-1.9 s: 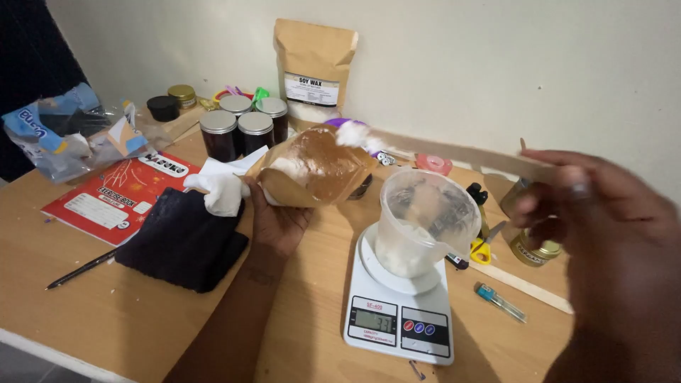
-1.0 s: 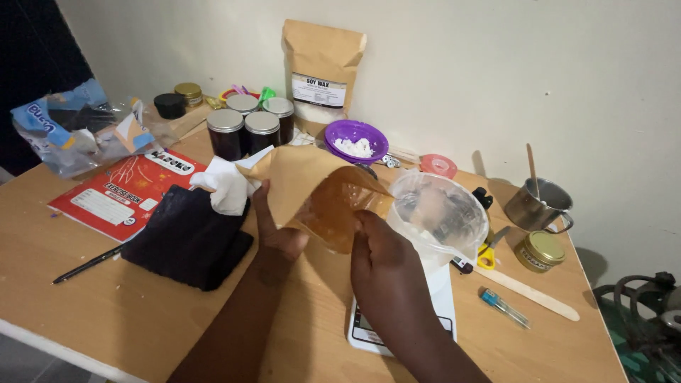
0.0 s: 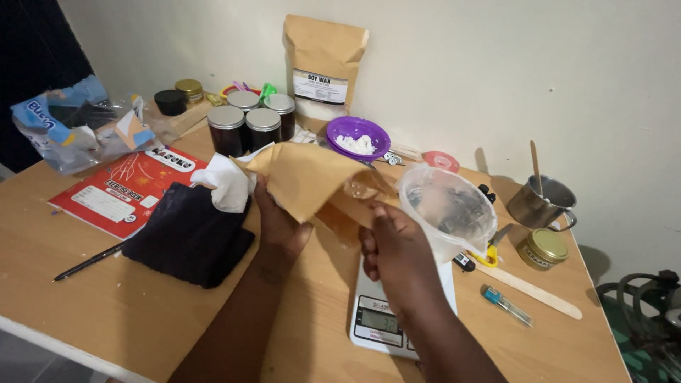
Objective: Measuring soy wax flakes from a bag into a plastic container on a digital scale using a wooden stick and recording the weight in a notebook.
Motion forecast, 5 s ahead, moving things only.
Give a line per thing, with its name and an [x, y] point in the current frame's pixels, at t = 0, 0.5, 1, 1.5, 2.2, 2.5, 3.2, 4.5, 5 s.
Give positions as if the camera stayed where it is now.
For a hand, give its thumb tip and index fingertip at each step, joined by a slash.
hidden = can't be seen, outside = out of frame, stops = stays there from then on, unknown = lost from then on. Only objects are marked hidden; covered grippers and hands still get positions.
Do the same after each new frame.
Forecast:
open brown paper pouch of wax: [315, 187] [308, 176] [306, 169] [309, 170] [311, 170] [313, 169] [310, 171] [308, 189] [309, 197]
flat wooden stick: [353, 210] [358, 197] [425, 187] [547, 186] [521, 197] [520, 209] [543, 168] [345, 196] [346, 210]
right hand: [378, 211]/[355, 202] [408, 204]/[384, 195] [488, 195]/[456, 186] [640, 196]/[597, 192] [616, 199]/[577, 200] [583, 204]/[554, 204] [669, 172]/[618, 172] [368, 243]/[356, 204] [363, 273]/[350, 217]

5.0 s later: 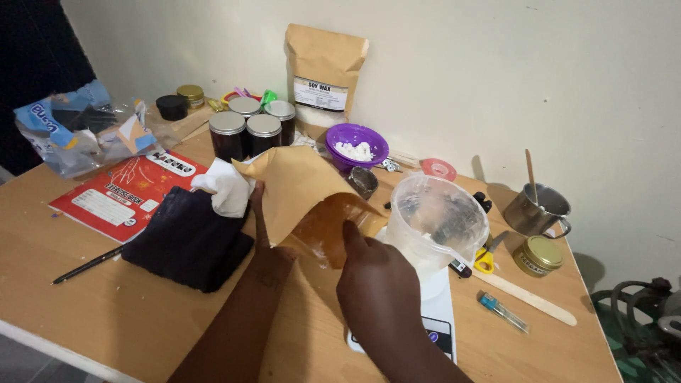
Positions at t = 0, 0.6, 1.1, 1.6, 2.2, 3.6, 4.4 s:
open brown paper pouch of wax: [310, 202] [306, 197] [303, 194] [310, 194] [309, 193] [310, 180] [311, 175]
flat wooden stick: [346, 216] [341, 227] [345, 223] [346, 210] [348, 201] [409, 201] [517, 229]
right hand: [362, 278]/[349, 223] [358, 238]/[334, 221] [364, 224]/[364, 245] [375, 215]/[354, 211] [368, 224]/[364, 231] [469, 201]/[439, 210] [581, 212]/[562, 222]

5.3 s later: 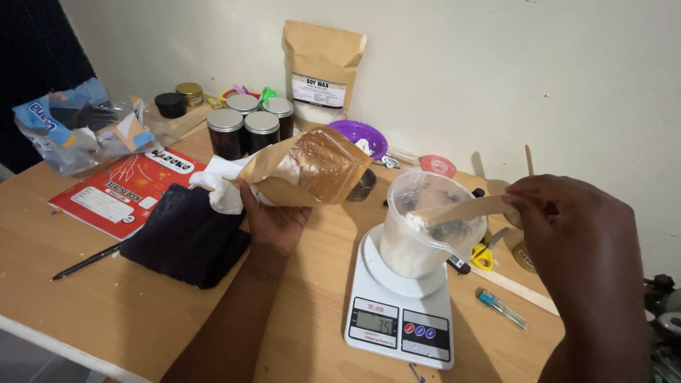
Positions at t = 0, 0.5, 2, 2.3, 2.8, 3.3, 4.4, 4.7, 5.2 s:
open brown paper pouch of wax: [306, 170] [306, 171] [305, 173] [306, 174] [307, 175] [307, 188] stops
flat wooden stick: [473, 209] [477, 204] [527, 175] [534, 170] [534, 161] [378, 198] [334, 215] [324, 220] [310, 232]
left hand: [241, 183]/[276, 160] [240, 183]/[275, 162] [245, 182]/[274, 162] [245, 183]/[273, 163] [246, 181]/[278, 164] [246, 182]/[280, 160] [254, 178]/[294, 167] [258, 187]/[286, 169] [266, 226]/[271, 199]
right hand: [513, 200]/[510, 195] [531, 204]/[521, 196] [616, 178]/[621, 180] [627, 178]/[627, 176] [649, 178]/[637, 179] [437, 204]/[434, 207] [329, 241]/[339, 218] [343, 226]/[346, 232] [325, 245]/[326, 239]

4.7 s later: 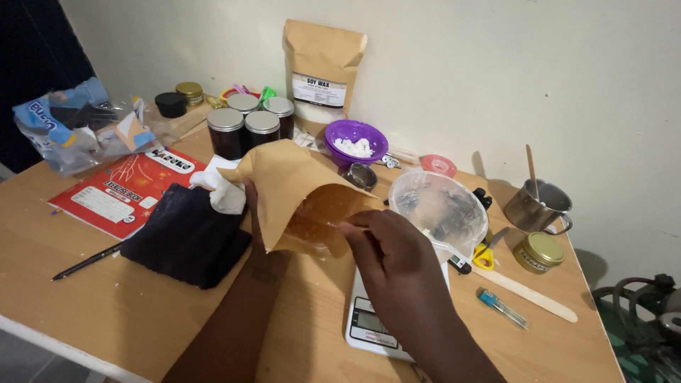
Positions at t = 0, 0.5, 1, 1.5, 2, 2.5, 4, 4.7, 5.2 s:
flat wooden stick: [325, 222] [310, 234] [329, 222] [320, 232] [315, 232] [317, 233] [320, 229] [312, 223] [320, 224]
left hand: [257, 188]/[286, 170] [266, 228]/[271, 199] [261, 255]/[249, 217] [291, 236]/[255, 181] [299, 239]/[256, 178] [251, 179]/[293, 163] [249, 178]/[290, 163] [239, 177]/[279, 162] [235, 181]/[280, 160]
right hand: [344, 229]/[347, 235] [325, 248]/[326, 241] [344, 232]/[343, 218] [339, 241]/[333, 240] [327, 250]/[339, 249] [334, 227]/[359, 251] [339, 236]/[355, 246] [339, 240]/[333, 223] [337, 232]/[337, 222]

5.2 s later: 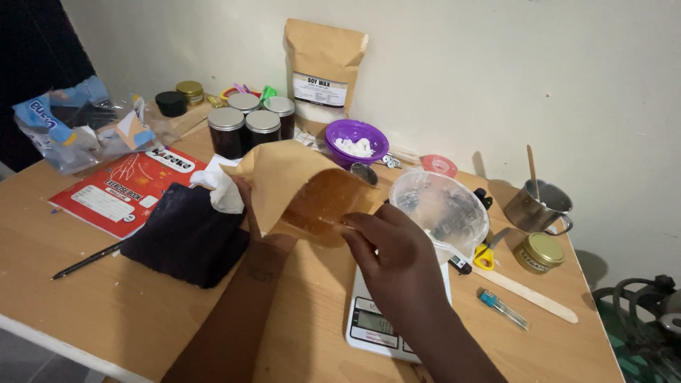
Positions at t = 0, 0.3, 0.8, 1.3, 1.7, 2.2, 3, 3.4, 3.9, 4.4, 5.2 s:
open brown paper pouch of wax: [304, 190] [307, 193] [318, 186] [308, 184] [312, 186] [310, 189] [307, 182] [309, 175] stops
flat wooden stick: [325, 222] [321, 227] [328, 215] [344, 196] [350, 189] [341, 207] [348, 203] [393, 196] [526, 186] [530, 196] [503, 200]
left hand: [239, 180]/[284, 160] [244, 180]/[291, 160] [311, 220]/[247, 175] [238, 178]/[276, 158] [242, 175]/[287, 158] [246, 177]/[285, 159] [231, 171]/[270, 160] [240, 179]/[274, 157] stops
right hand: [342, 231]/[342, 221] [348, 241]/[336, 233] [346, 236]/[341, 219] [369, 213]/[370, 202] [362, 222]/[359, 187] [369, 238]/[353, 211] [392, 211]/[372, 199] [449, 202]/[424, 196] [620, 202]/[585, 190] [599, 205]/[576, 194] [576, 214]/[555, 191]

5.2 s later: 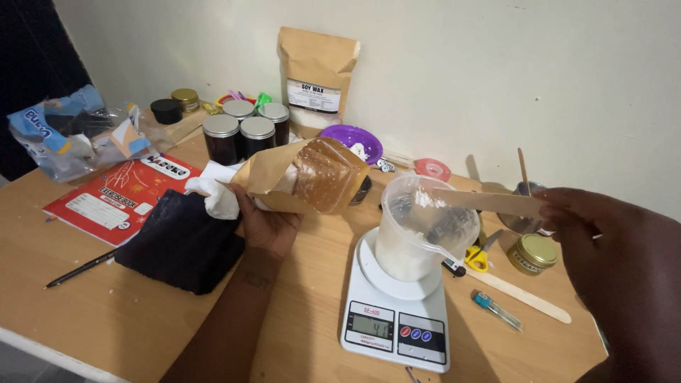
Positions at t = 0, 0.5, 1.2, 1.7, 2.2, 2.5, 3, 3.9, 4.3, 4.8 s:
open brown paper pouch of wax: [301, 178] [302, 178] [299, 193] [301, 196] [300, 191] [294, 187] [303, 177] stops
flat wooden stick: [490, 202] [537, 175] [358, 204] [328, 222] [328, 222] [340, 211] [389, 197] [507, 204] [481, 211] [480, 206]
left hand: [233, 186]/[269, 167] [234, 186]/[266, 165] [232, 187]/[251, 166] [236, 189]/[281, 164] [225, 184]/[266, 166] [219, 182]/[256, 169] [234, 190]/[271, 165] stops
right hand: [559, 215]/[540, 192] [604, 192]/[598, 179] [393, 225]/[388, 199] [343, 249]/[338, 226] [358, 224]/[339, 215] [382, 221]/[370, 212] [447, 206]/[420, 212] [582, 214]/[556, 207] [550, 214]/[524, 200] [555, 220]/[528, 201]

